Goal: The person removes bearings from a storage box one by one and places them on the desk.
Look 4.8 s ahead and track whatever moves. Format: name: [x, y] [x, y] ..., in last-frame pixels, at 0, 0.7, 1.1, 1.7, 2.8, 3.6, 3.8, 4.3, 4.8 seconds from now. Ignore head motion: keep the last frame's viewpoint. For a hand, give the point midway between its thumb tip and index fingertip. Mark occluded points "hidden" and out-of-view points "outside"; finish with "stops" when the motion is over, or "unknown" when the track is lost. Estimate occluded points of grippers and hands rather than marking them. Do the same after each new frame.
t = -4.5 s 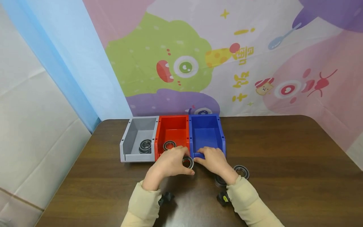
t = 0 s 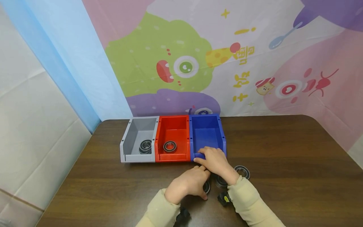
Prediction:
left hand: [206, 182] [202, 175] [190, 150] [174, 139] [173, 142] stops

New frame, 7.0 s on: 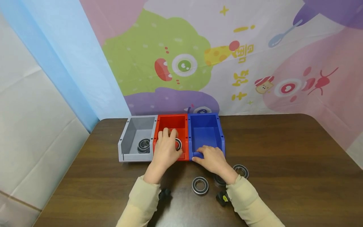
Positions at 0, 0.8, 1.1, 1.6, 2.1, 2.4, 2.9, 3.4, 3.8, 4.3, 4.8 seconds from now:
black and silver ball bearing: [176, 144] [182, 162] [183, 170] [184, 173] [183, 175] [183, 176] [184, 177] [183, 177] [184, 177] [181, 178] [181, 178]
left hand: [178, 141] [183, 161] [185, 169] [185, 172] [184, 174] [184, 175] [184, 175] [185, 175] [186, 173] [174, 151] [147, 139]

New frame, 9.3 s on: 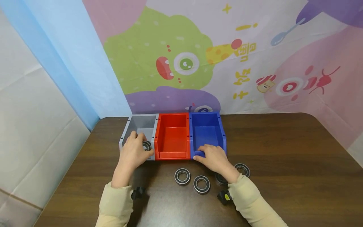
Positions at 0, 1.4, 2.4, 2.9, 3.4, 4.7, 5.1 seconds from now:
black and silver ball bearing: [145, 146] [159, 161] [164, 167] [165, 170] [167, 173] stops
left hand: [149, 144] [163, 161] [167, 169] [167, 172] stops

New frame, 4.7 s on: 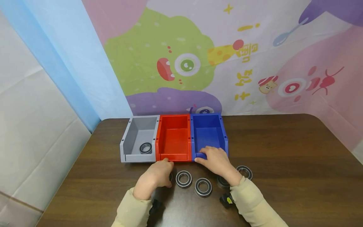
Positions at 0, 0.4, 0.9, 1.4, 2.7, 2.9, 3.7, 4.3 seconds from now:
left hand: [170, 175] [170, 176] [170, 176] [152, 152] [150, 145] [150, 145] [147, 144] [146, 141]

